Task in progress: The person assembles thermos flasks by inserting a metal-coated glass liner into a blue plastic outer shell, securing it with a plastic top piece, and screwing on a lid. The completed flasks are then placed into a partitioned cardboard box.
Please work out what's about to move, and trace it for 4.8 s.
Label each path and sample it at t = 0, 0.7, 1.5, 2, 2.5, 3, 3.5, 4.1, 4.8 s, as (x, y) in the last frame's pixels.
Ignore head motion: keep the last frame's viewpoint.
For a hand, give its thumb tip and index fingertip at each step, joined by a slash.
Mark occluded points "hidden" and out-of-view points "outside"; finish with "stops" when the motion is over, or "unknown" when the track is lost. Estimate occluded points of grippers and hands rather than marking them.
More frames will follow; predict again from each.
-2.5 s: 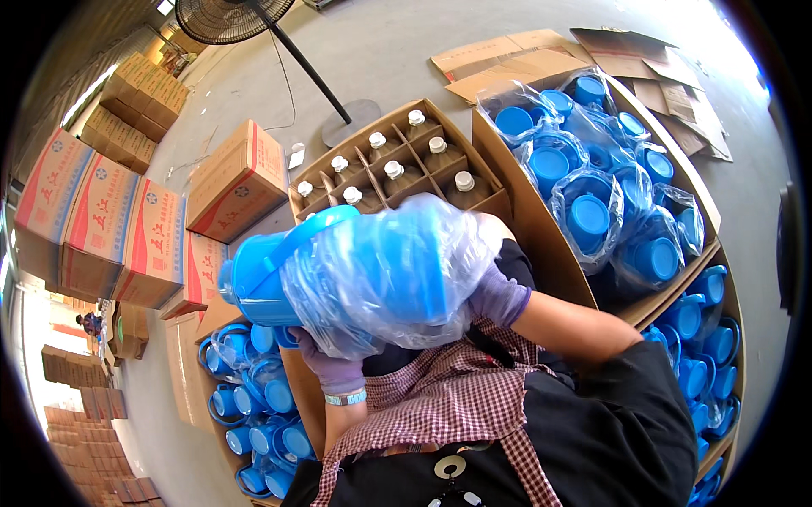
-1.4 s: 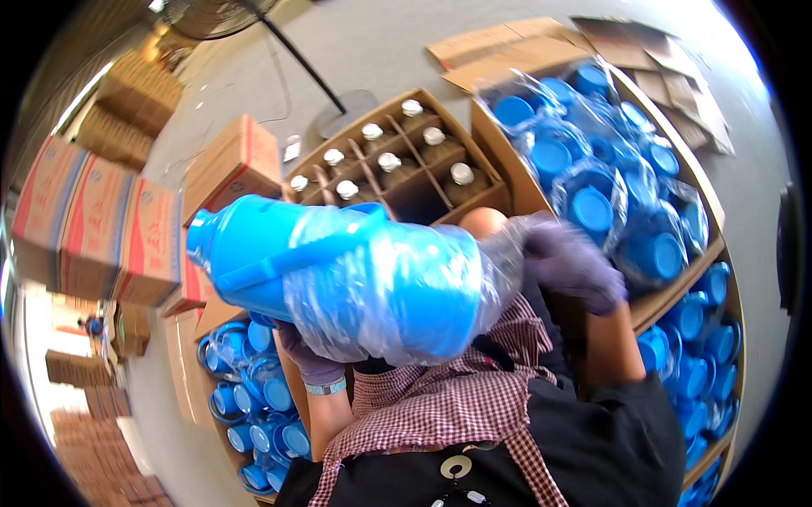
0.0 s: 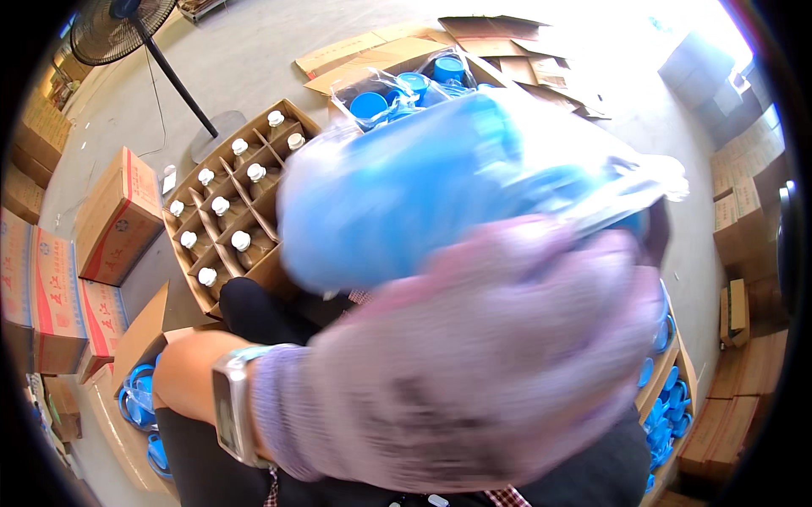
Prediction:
blue thermos flask in clear plastic bag: (444, 190) (523, 224) (482, 239) stops
blue plastic cup lid: (443, 177) (443, 177) (447, 172) (492, 236) (501, 234) stops
blue thermos shell in clear plastic bag: (444, 190) (444, 190) (444, 190) (444, 190) (447, 197) (235, 179) (280, 309) (276, 287) (259, 283)
blue plastic thermos top piece: hidden hidden hidden (452, 194) (452, 194) (484, 148) (226, 230) (255, 224) (233, 233)
left hand: (511, 329)/(551, 267) (270, 292)/(265, 268) (236, 308)/(234, 292) (251, 289)/(249, 273) (247, 307)/(243, 288) (273, 306)/(235, 227) (316, 344)/(293, 302) (209, 235)/(233, 224) (194, 284)/(198, 260)
right hand: (592, 264)/(620, 179) (557, 192)/(571, 188) (441, 188)/(453, 155) (488, 263)/(495, 216) (459, 170)/(457, 158) outside (254, 225)/(234, 216) (334, 355)/(303, 354) (269, 227)/(259, 208)

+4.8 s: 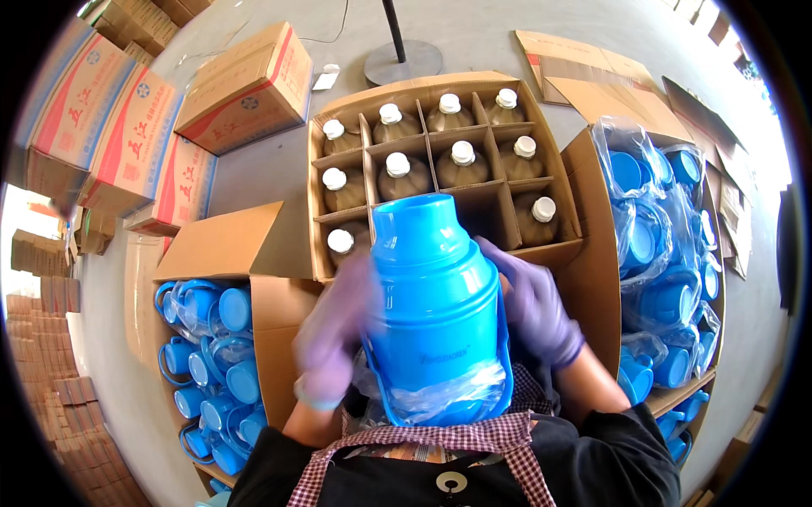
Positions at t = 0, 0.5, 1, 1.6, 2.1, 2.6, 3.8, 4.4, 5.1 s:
blue plastic thermos top piece: (422, 245) (427, 250) (421, 239) (419, 221) (330, 219) (352, 174) (375, 149) (429, 219) (422, 241)
silvered glass liner with white cap: (538, 219) (538, 219) (538, 219) (538, 219) (532, 214) (624, 99) (426, 266) (430, 291) hidden
left hand: (341, 306)/(357, 261) (350, 380)/(373, 312) (311, 311)/(356, 266) (402, 234)/(414, 182) (271, 222)/(310, 189) (248, 161)/(372, 101) (297, 131)/(369, 107) (381, 184)/(440, 175) (365, 230)/(425, 200)
right hand: (499, 304)/(488, 252) (498, 307)/(490, 247) (498, 303)/(491, 239) (489, 240)/(459, 193) (527, 219)/(540, 192) unknown

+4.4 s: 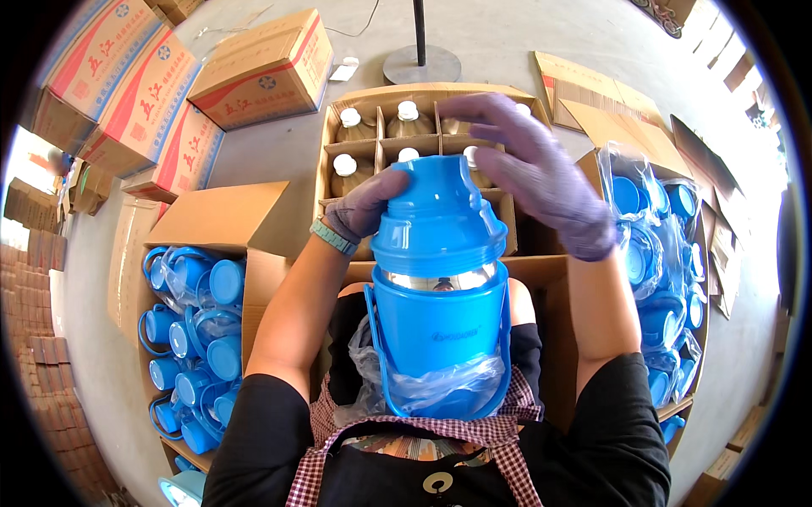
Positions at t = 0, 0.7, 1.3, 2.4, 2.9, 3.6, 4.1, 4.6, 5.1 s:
blue thermos shell in clear plastic bag: (440, 345) (435, 351) (435, 351) (418, 475) (416, 446) (443, 411) (424, 434) stops
blue plastic thermos top piece: (438, 213) (430, 232) (433, 236) outside outside (513, 467) outside outside outside
left hand: (401, 171)/(452, 173) (381, 212)/(435, 195) (392, 217)/(433, 198) (331, 291)/(381, 262) (378, 454)/(428, 381) (410, 452)/(414, 394) (379, 457)/(406, 387) (392, 443)/(408, 377) (387, 465)/(400, 377)
right hand: (446, 163)/(448, 148) (432, 231)/(431, 176) (445, 232)/(433, 174) outside outside (490, 486)/(523, 411) outside outside outside

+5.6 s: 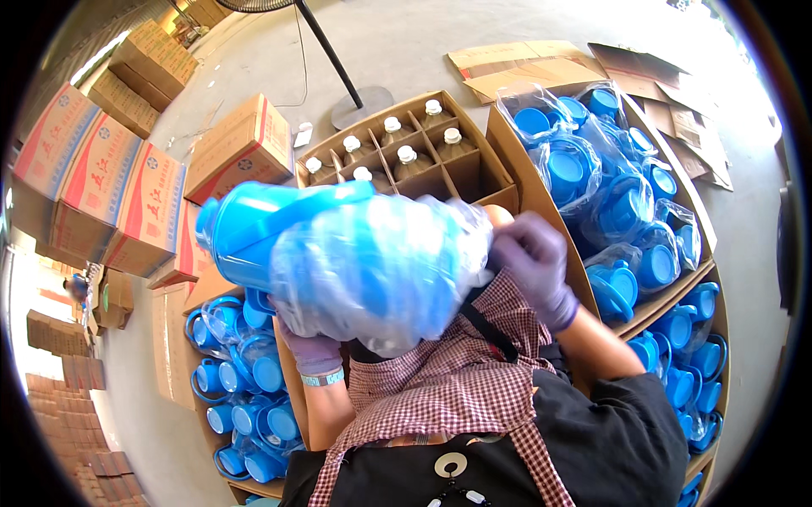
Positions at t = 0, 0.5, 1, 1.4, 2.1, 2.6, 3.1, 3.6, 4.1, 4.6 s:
blue thermos shell in clear plastic bag: (362, 260) (381, 252) (393, 243) (395, 244) (405, 245) (468, 273) (551, 195) (615, 235) (600, 224) (581, 239)
blue plastic thermos top piece: (226, 228) (239, 242) (250, 196) (276, 216) (362, 142) (553, 331) (601, 281) (648, 219) (601, 203) (582, 232)
left hand: (336, 296)/(314, 265) (295, 301)/(312, 264) (302, 285)/(323, 251) (317, 285)/(342, 255) (298, 278)/(324, 230) (501, 302)/(477, 257) (616, 369)/(657, 354) (681, 330)/(694, 293) (643, 278)/(651, 265) (596, 264)/(605, 252)
right hand: (496, 249)/(495, 240) (444, 247)/(438, 231) (480, 247)/(460, 244) (475, 284)/(472, 254) (487, 252)/(467, 226) (573, 341)/(560, 318) (619, 294)/(618, 274) (660, 247)/(650, 198) (621, 212)/(586, 190) (581, 249)/(560, 232)

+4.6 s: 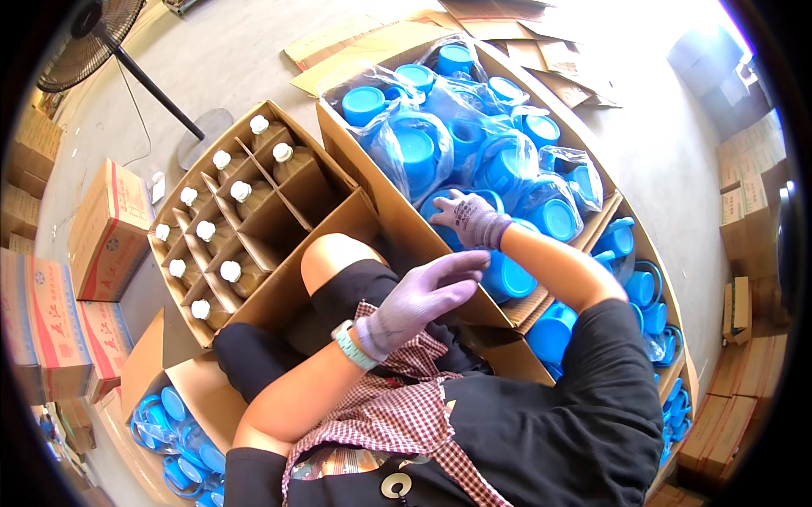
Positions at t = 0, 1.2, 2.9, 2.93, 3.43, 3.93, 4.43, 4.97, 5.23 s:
blue thermos shell in clear plastic bag: (459, 222) (449, 219) (291, 338) (290, 339) (260, 353) (257, 346) stops
blue plastic cup lid: (510, 166) (452, 203) (469, 190) stops
blue thermos shell in clear plastic bag: (497, 176) (497, 176) (280, 335) (280, 338) (251, 352) (256, 344) stops
blue plastic thermos top piece: hidden (513, 174) (231, 253) (232, 256) (222, 274) (216, 273) stops
left hand: (470, 287)/(483, 257) (207, 354)/(217, 324) (310, 458)/(307, 433) (278, 440)/(276, 416) (189, 297)/(220, 275) (180, 381)/(188, 328) (171, 344)/(173, 310) (171, 407)/(161, 343) (161, 287)/(188, 264)
right hand: (462, 232)/(433, 220) (452, 223)/(442, 179) (334, 419)/(293, 390) (340, 419)/(303, 399) (253, 338)/(216, 287) (270, 260)/(271, 253) (258, 257)/(254, 236) (282, 280)/(271, 254) (234, 276)/(213, 238)

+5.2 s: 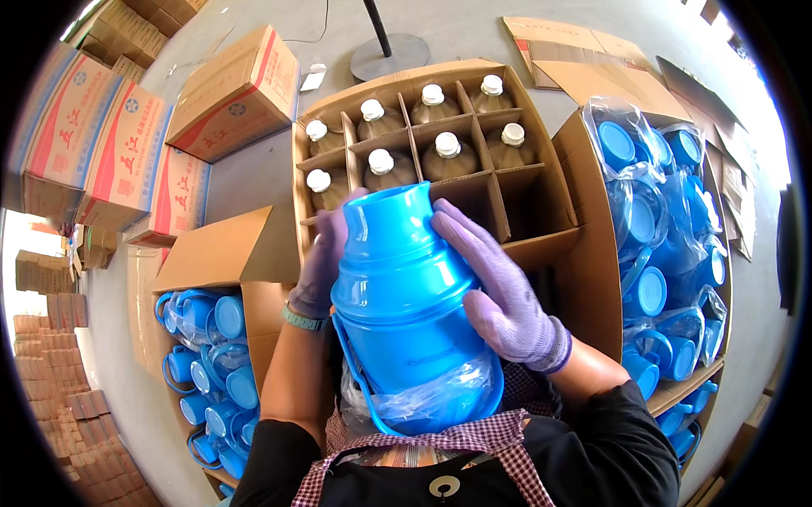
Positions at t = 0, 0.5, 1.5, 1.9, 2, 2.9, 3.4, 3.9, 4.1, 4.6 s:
blue thermos shell in clear plastic bag: (419, 365) (426, 353) (426, 353) (426, 353) (426, 353) (422, 369) (424, 371) (425, 371) (431, 372) (437, 424)
blue thermos shell in clear plastic bag: (419, 361) (426, 353) (426, 353) (426, 353) (426, 353) (422, 369) (424, 371) (425, 371) (431, 372) (437, 424)
blue plastic thermos top piece: (396, 247) (364, 187) (255, 278) (267, 304) (261, 236) (403, 240) (404, 247) (407, 253) (412, 252) (412, 348)
silvered glass liner with white cap: (449, 157) (449, 157) (396, 100) (398, 174) (398, 217) hidden hidden hidden hidden hidden
left hand: (311, 217)/(358, 202) (296, 176)/(338, 150) (172, 264)/(257, 188) (196, 288)/(244, 222) (210, 228)/(247, 178) (354, 202)/(419, 185) (360, 231)/(401, 201) (367, 227)/(406, 203) (381, 231)/(399, 206) (363, 206)/(445, 208)
right hand: (468, 291)/(451, 216) (404, 132)/(393, 101) outside (344, 23)/(337, 33) (335, 124)/(357, 115) (376, 210)/(390, 186) (383, 255)/(391, 185) (400, 252)/(398, 184) (428, 236)/(399, 183) (401, 378)/(287, 292)

